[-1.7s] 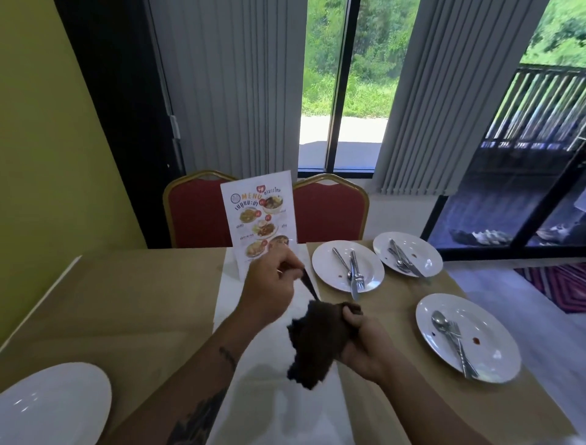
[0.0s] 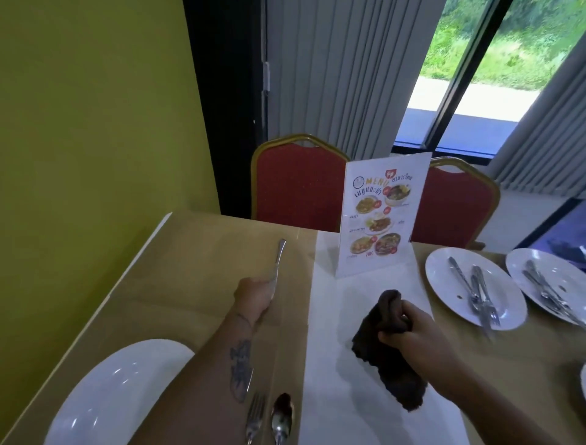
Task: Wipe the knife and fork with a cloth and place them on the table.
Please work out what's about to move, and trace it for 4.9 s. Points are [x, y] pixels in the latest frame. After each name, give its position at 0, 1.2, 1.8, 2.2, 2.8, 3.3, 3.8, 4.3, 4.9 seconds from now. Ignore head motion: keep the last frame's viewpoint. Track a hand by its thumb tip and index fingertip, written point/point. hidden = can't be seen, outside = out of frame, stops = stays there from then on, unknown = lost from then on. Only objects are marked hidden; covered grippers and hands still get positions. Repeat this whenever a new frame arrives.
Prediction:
dark brown cloth: [388, 349] [432, 373] outside outside outside outside outside [526, 393] [500, 368]
silver table knife: [277, 268] [268, 254] stops
silver fork: outside outside outside outside outside outside [585, 426] [502, 320] [457, 303]
left hand: [265, 286]/[267, 287] [270, 275]/[266, 278] [582, 398]/outside outside outside outside outside [538, 332]/[539, 323] [475, 287]/[487, 294]
right hand: [387, 341]/[384, 329] [431, 365]/[434, 355] outside outside outside outside outside [537, 380]/[547, 370] [520, 384]/[529, 372]

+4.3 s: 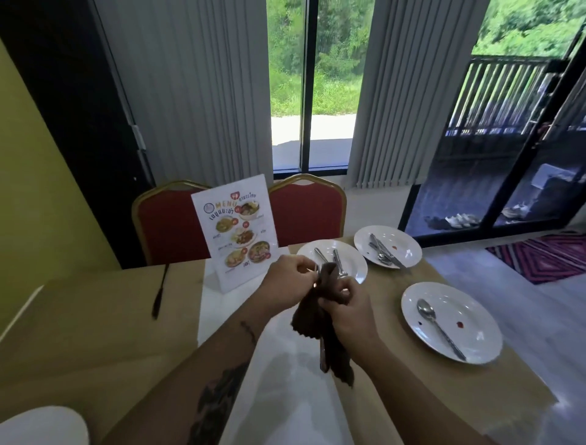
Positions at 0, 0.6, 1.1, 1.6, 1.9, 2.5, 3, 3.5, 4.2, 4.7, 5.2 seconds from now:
dark brown cloth: [320, 317] [301, 306] [320, 310] [317, 290] [322, 278] [291, 293] [255, 321] [244, 330] [253, 337] [285, 327] [418, 324]
silver fork: [318, 277] [285, 275] [293, 258] [298, 310] [301, 301] [211, 313] [169, 311] [170, 288] [174, 280] [175, 285] [175, 285]
left hand: [316, 273]/[320, 268] [274, 257]/[281, 259] [257, 261]/[257, 258] [289, 312]/[292, 310] [288, 315]/[291, 313] [224, 337]/[224, 335] [165, 322]/[166, 328] [162, 312]/[168, 306] [165, 300]/[168, 302] [214, 301]/[221, 295] [376, 315]/[379, 306]
right hand: [325, 305]/[329, 296] [316, 312]/[314, 301] [327, 291]/[324, 286] [323, 274]/[326, 262] [325, 262]/[326, 253] [288, 276]/[285, 266] [252, 306]/[248, 300] [244, 318]/[241, 311] [252, 324]/[250, 316] [283, 312]/[284, 306] [421, 297]/[417, 297]

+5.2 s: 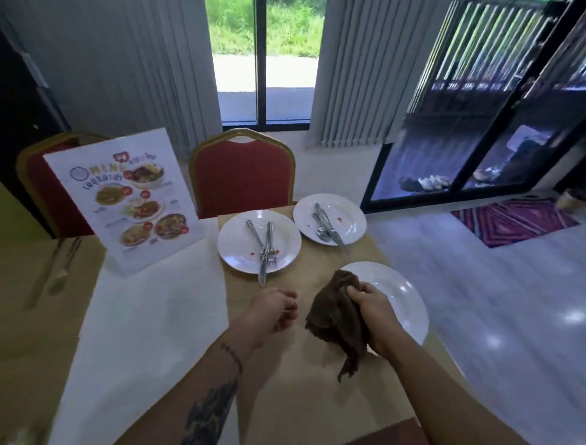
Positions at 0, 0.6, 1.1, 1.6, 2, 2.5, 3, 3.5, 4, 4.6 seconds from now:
dark brown cloth: [337, 319] [435, 344] [450, 343] [408, 323] [371, 305] [302, 302] [207, 333] [237, 328] [190, 322] [157, 297]
silver spoon: [362, 300] [360, 299] [359, 296] [377, 327] [341, 332] [269, 262] [206, 271] [161, 265] [174, 311] [90, 305]
left hand: [291, 308]/[296, 298] [381, 332]/[375, 320] [388, 329]/[377, 313] [391, 323]/[391, 320] [359, 328]/[361, 324] [268, 270]/[273, 275] [179, 255]/[180, 257] [112, 292]/[109, 292] [157, 336]/[154, 329] [72, 341]/[80, 346]
right hand: [345, 289]/[341, 287] [444, 310]/[440, 310] [450, 309]/[447, 309] [416, 302]/[415, 294] [379, 271]/[390, 267] [309, 276]/[314, 268] [202, 315]/[210, 299] [234, 299]/[240, 293] [193, 293]/[205, 281] [152, 271]/[158, 261]

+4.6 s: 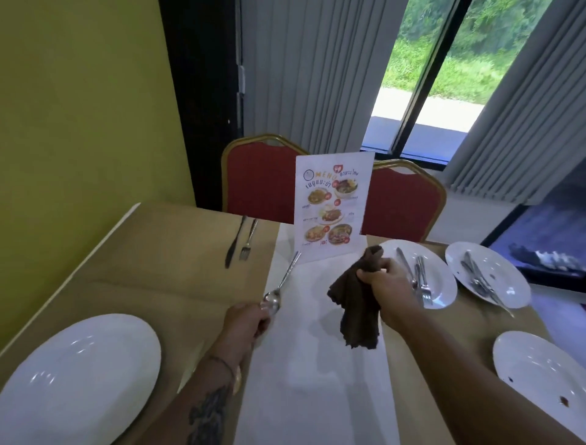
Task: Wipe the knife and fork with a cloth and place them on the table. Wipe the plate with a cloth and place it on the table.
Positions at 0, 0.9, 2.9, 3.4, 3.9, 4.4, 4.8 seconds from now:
dark brown cloth: [357, 298] [372, 350] outside [528, 361] [410, 316] [354, 275] [382, 312]
silver spoon: [283, 282] [265, 247] hidden [264, 244] stops
round white plate: [545, 384] [545, 384] [533, 384] [514, 371] [394, 280] [376, 287] [361, 270]
left hand: [282, 308]/[276, 313] [263, 263]/[260, 264] [539, 399]/[546, 400] [510, 385]/[518, 377] [368, 293]/[379, 278] [346, 283]/[358, 275] [333, 286]/[353, 267]
right hand: [359, 274]/[364, 267] [369, 333]/[375, 327] outside [531, 365]/[518, 339] [418, 331]/[401, 312] [353, 283]/[351, 250] [382, 321]/[379, 303]

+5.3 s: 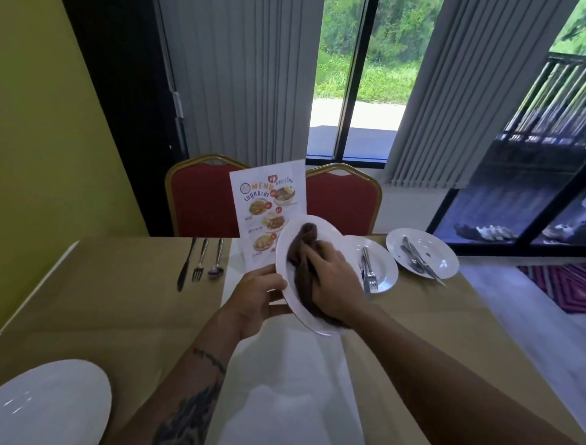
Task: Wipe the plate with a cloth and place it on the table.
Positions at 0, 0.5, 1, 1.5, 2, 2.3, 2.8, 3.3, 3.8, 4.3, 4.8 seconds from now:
dark brown cloth: [304, 268] [309, 328] [329, 279] [291, 287] [269, 279] [284, 279] [198, 287] [241, 303] [265, 306] [281, 314] [323, 331]
round white plate: [317, 273] [290, 258] [281, 262] [269, 249] [272, 259] [269, 272] [238, 269] [137, 268] [122, 275] [127, 261] [120, 258]
left hand: [287, 286]/[301, 270] [263, 287]/[273, 260] [253, 306]/[264, 274] [242, 297]/[250, 266] [242, 307]/[253, 275] [232, 308]/[241, 283] [191, 311]/[203, 283] [110, 305]/[109, 294] [115, 298]/[112, 294] [120, 281]/[117, 280] [177, 286]/[180, 282]
right hand: [304, 275]/[301, 243] [321, 316]/[296, 300] [338, 275]/[328, 249] [299, 307]/[286, 292] [280, 296]/[267, 280] [298, 293]/[289, 283] [201, 316]/[198, 291] [250, 306]/[235, 295] [277, 306]/[254, 304] [293, 315]/[278, 314] [329, 317]/[314, 308]

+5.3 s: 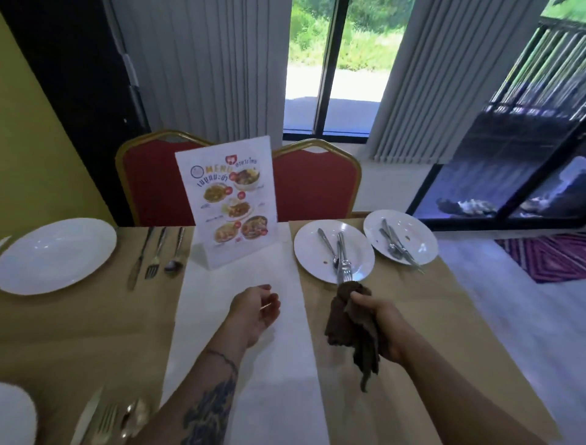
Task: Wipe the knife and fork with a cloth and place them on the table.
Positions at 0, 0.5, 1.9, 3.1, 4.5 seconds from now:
dark brown cloth: [352, 330] [413, 329] [339, 288] [388, 339] [470, 377]
silver table knife: [340, 259] [340, 266] [334, 289] [336, 316] [359, 362]
left hand: [267, 298]/[273, 290] [343, 296]/[349, 294] [326, 348]/[333, 345] [295, 330]/[303, 333] [381, 438]/[374, 398]
right hand: [350, 298]/[338, 304] [409, 307]/[400, 310] [348, 274]/[343, 249] [391, 325]/[389, 313] [466, 353]/[463, 342]

